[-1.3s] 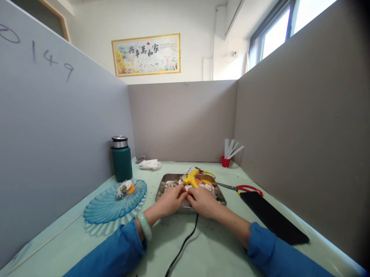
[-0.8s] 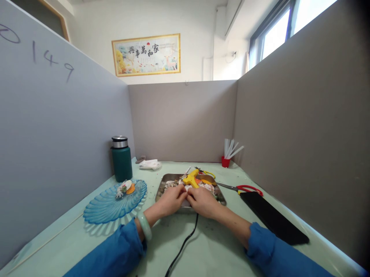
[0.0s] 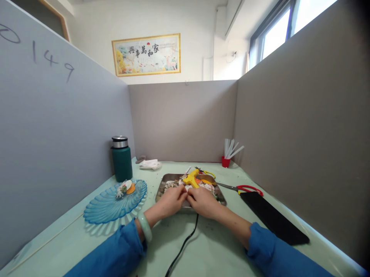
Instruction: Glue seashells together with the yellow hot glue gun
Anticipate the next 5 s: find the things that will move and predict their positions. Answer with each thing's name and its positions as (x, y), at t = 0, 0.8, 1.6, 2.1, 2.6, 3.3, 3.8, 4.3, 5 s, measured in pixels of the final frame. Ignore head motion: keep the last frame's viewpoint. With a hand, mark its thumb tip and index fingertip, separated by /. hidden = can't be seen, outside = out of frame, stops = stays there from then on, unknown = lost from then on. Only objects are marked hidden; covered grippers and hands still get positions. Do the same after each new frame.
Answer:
white seashell cluster: (187, 191) (187, 191) (187, 191) (187, 191) (186, 196) stops

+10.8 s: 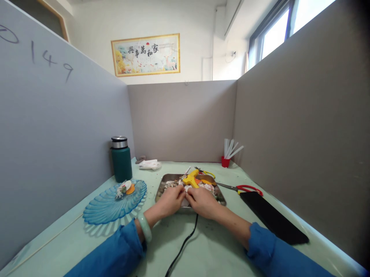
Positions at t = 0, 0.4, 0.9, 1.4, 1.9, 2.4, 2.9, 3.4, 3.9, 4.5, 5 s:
left hand: (184, 192)/(183, 197) (186, 190)/(184, 195) (186, 189)/(184, 193) (186, 190)/(184, 195) (187, 190)/(185, 195) (187, 189)/(185, 193) (187, 190)/(185, 195) (187, 190)/(185, 196) (184, 194)/(188, 189) (185, 192)/(187, 190) (186, 191)/(187, 192)
right hand: (186, 194)/(189, 198) (186, 192)/(190, 198) (188, 190)/(191, 196) stops

